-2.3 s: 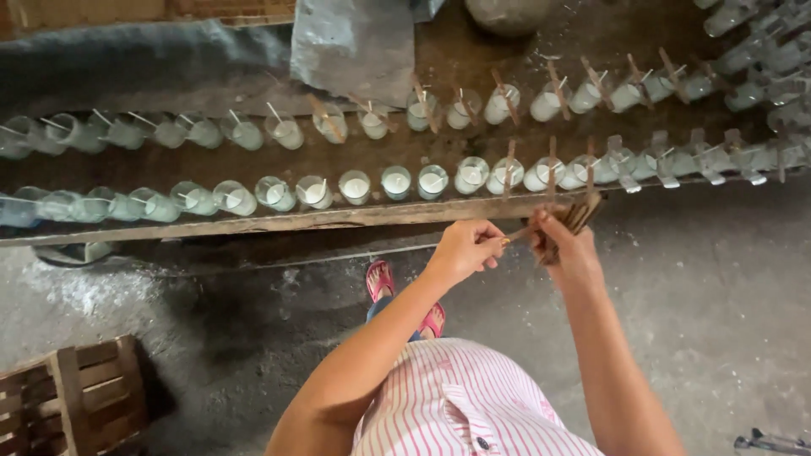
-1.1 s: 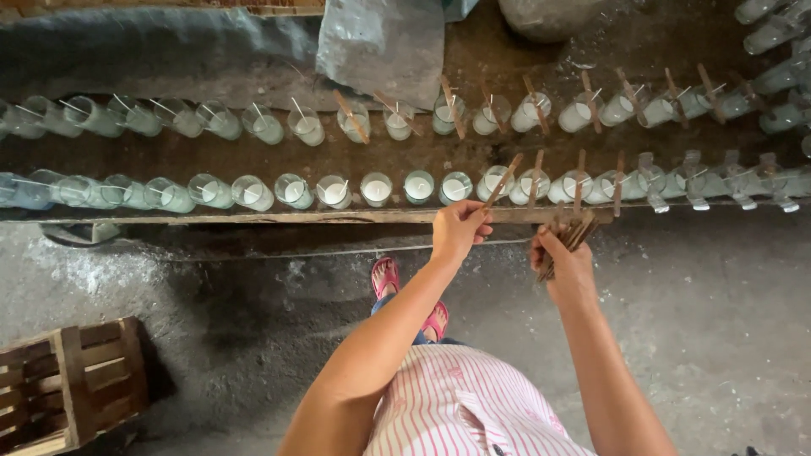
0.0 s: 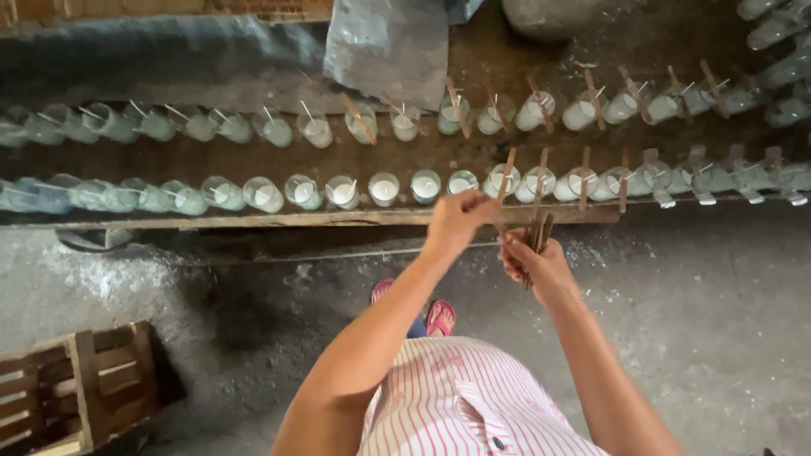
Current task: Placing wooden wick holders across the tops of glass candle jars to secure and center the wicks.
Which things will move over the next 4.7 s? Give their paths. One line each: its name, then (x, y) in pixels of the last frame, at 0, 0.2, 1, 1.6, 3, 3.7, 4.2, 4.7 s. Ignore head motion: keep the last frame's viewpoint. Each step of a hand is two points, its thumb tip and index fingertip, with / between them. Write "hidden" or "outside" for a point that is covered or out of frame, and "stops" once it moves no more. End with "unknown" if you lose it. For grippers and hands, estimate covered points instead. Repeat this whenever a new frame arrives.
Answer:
bundle of wooden sticks: (537, 243) (522, 228) (496, 224) (482, 211) (462, 223) (449, 218) (451, 234) (417, 221)
wooden wick holder stick: (499, 228) (479, 204) (474, 177) (455, 179) stops
wooden wick holder stick: hidden hidden hidden hidden (422, 184) (419, 179) (406, 175) (406, 175)
left hand: (500, 210)/(496, 210) (469, 180)/(470, 181) (458, 191)/(457, 194) (421, 174)/(425, 171) (428, 154)/(428, 159) (428, 148)/(429, 153) (424, 166)/(428, 160) (379, 167)/(383, 168)
right hand: (502, 240)/(503, 246) (488, 230)/(485, 231) (470, 213)/(464, 212) (451, 210)/(450, 210) (434, 216)/(430, 217) (422, 208)/(421, 209) (417, 226)/(418, 229) (389, 218)/(386, 219)

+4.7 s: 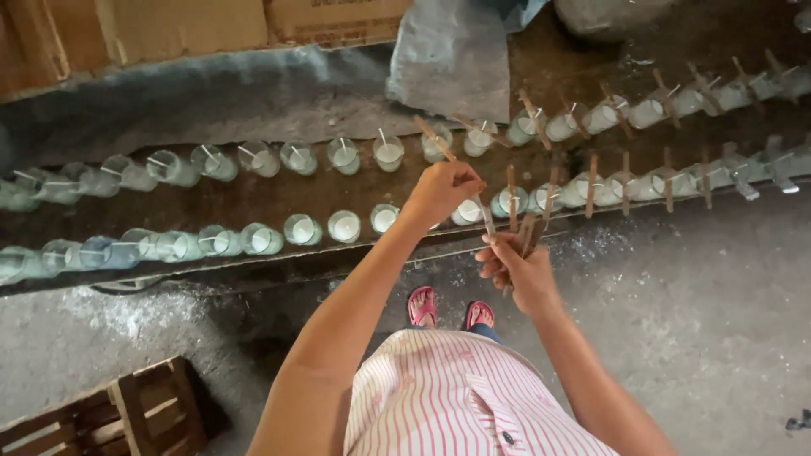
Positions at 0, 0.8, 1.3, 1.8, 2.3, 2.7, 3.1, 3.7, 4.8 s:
bundle of wooden sticks: (525, 241) (512, 236) (511, 236) (505, 230) (533, 250) (501, 246) (498, 241) (491, 241) (477, 240)
wooden wick holder stick: (487, 217) (480, 210) (479, 210) (474, 209) stops
wooden wick holder stick: hidden hidden hidden hidden hidden hidden (452, 220) (459, 199) (448, 203)
left hand: (479, 189)/(481, 190) (475, 176)/(479, 178) (474, 176)/(477, 178) (469, 176)/(469, 179) (468, 190)/(469, 192) (487, 238)/(488, 230) (438, 195)/(438, 191) (438, 192)/(441, 193) (440, 211)/(437, 209)
right hand: (495, 241)/(488, 241) (484, 233)/(477, 235) (481, 232)/(475, 234) (477, 230)/(471, 235) (495, 247)/(492, 256) (468, 256)/(471, 271) (464, 242)/(459, 244) (462, 231)/(454, 233) (448, 236)/(440, 239)

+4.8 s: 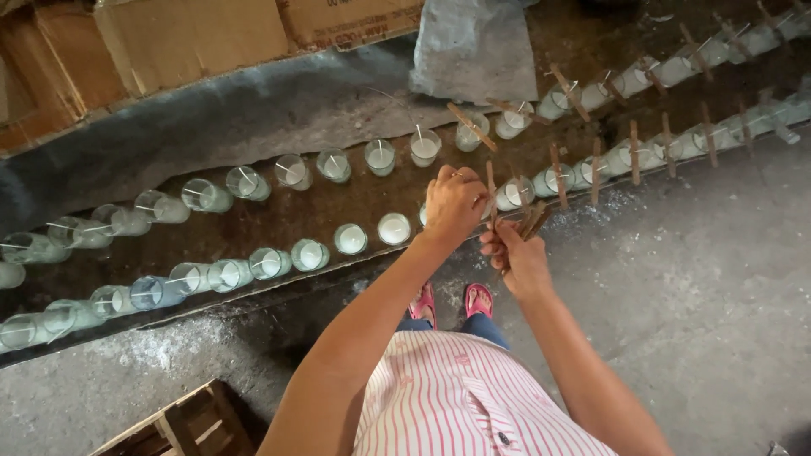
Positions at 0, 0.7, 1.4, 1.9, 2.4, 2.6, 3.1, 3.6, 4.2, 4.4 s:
bundle of wooden sticks: (528, 225) (530, 241) (493, 239) (489, 236) (477, 229) (471, 229) (476, 229) (479, 227) (473, 231) (502, 250)
wooden wick holder stick: (492, 193) (467, 200) stops
wooden wick holder stick: hidden hidden (458, 228) (459, 208) (446, 205) (440, 203) (447, 202) (444, 204) (434, 211) (431, 217)
left hand: (483, 201)/(480, 200) (470, 202)/(474, 190) (446, 196)/(443, 194) (442, 215)/(443, 213) (439, 219)/(435, 218) (432, 218)/(429, 217) (444, 218)/(440, 217) (439, 215)/(437, 218) (433, 219)/(435, 209) (441, 221)/(441, 206)
right hand: (498, 225)/(490, 229) (500, 239)/(495, 240) (465, 249)/(456, 253) (463, 241)/(452, 242) (450, 237)/(440, 240) (444, 235)/(437, 238) (452, 236)/(442, 239) (449, 235)/(444, 241) (449, 243)/(443, 247) (473, 255)/(462, 255)

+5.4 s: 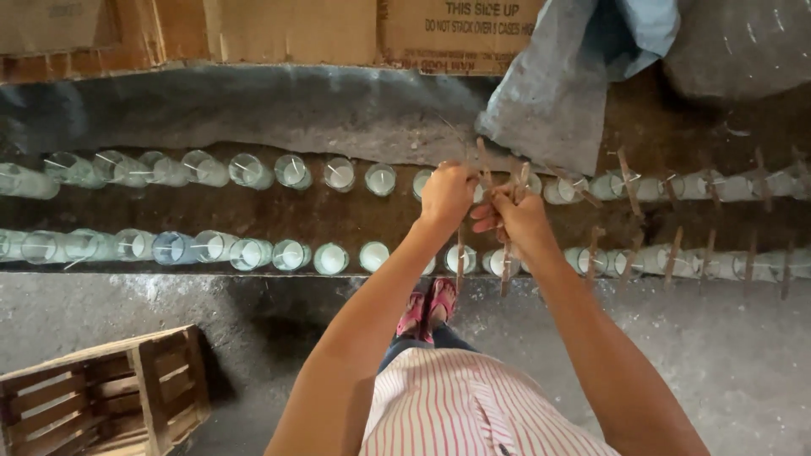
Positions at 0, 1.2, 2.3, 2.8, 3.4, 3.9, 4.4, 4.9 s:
bundle of wooden sticks: (520, 190) (518, 191) (512, 217) (506, 237) (479, 277) (482, 264) (489, 275) (425, 304)
wooden wick holder stick: (460, 260) (460, 260) (471, 244) (467, 259) (446, 273) (458, 261) stops
wooden wick holder stick: (485, 167) (487, 186) (469, 189) stops
left hand: (474, 182)/(474, 180) (475, 185)/(475, 183) (458, 270)/(453, 262) (447, 257)/(445, 256) (410, 277)/(417, 271) (355, 281)/(364, 279) (365, 287)/(376, 279) (382, 254)/(386, 242)
right hand: (493, 195)/(486, 198) (474, 205)/(471, 209) (488, 229)/(480, 224) (480, 250)/(471, 248) (464, 278)/(467, 282) (454, 265)/(472, 252) (466, 276)/(464, 286) (395, 296)/(398, 296)

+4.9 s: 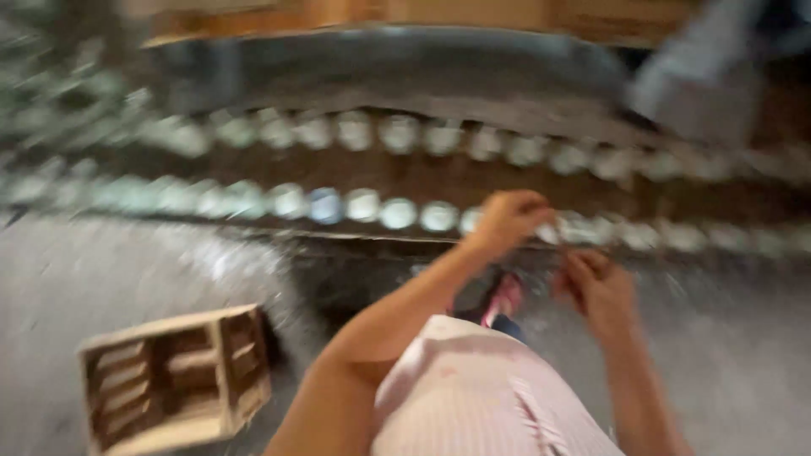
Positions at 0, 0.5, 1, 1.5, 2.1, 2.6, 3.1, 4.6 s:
bundle of wooden sticks: (598, 266) (618, 278) (602, 266) (620, 282) hidden hidden hidden hidden
wooden wick holder stick: (560, 237) (597, 235) (586, 220) stops
wooden wick holder stick: hidden hidden hidden hidden (550, 234) (537, 222) (542, 211) (536, 214)
left hand: (556, 215)/(551, 205) (569, 229)/(568, 227) (572, 227)/(571, 226) (557, 222)/(566, 213) (536, 208)/(539, 204) (526, 227)/(523, 226) (529, 226)/(526, 224) (528, 223)/(529, 215)
right hand: (565, 258)/(559, 260) (581, 266)/(574, 263) (567, 258)/(562, 254) (587, 276)/(575, 278) (551, 248)/(537, 245) (537, 233)/(524, 238) stops

